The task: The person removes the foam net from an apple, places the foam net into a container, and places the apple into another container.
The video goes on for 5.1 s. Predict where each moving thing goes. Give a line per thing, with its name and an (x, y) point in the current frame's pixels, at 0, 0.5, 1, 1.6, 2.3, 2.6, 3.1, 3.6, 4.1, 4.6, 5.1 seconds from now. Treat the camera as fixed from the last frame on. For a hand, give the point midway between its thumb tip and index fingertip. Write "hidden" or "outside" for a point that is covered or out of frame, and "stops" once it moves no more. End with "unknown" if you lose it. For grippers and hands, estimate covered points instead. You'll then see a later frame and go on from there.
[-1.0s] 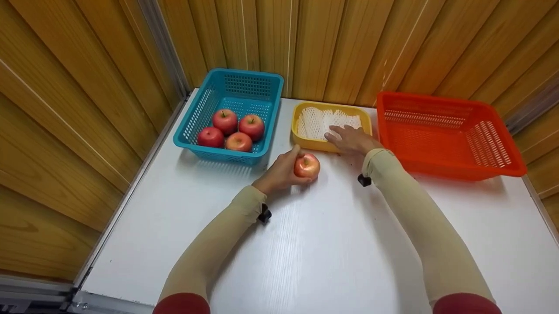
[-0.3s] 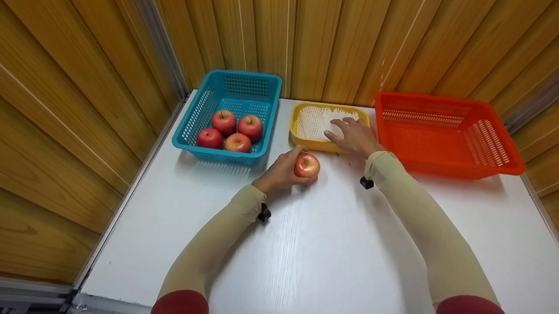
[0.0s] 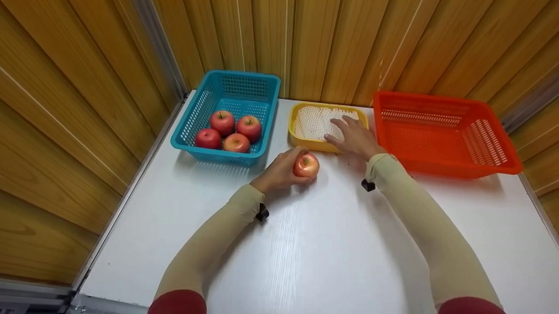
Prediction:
red-yellow apple: (306, 166) (306, 158) (296, 145) (270, 125) (250, 117) (244, 113) (234, 107) (230, 103) (229, 103) (231, 101) (239, 100)
left hand: (316, 167) (315, 160) (306, 147) (281, 127) (261, 117) (253, 113) (243, 107) (239, 105) (237, 104) (239, 101) (246, 101)
right hand: (332, 132) (332, 132) (330, 133) (324, 135) (319, 137) (312, 138) (295, 143) (278, 144) (264, 146) (260, 152) (259, 154)

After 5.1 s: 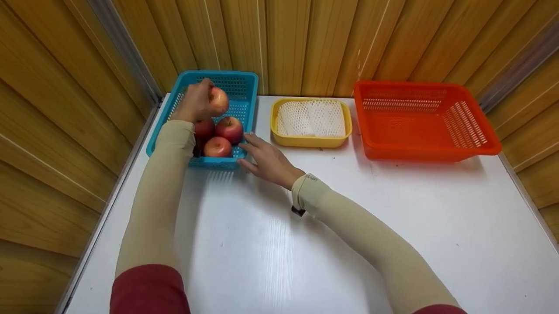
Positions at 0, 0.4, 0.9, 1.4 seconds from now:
red-yellow apple: (216, 101) (224, 100) (227, 99) hidden
left hand: (223, 102) (230, 101) (235, 100) unknown

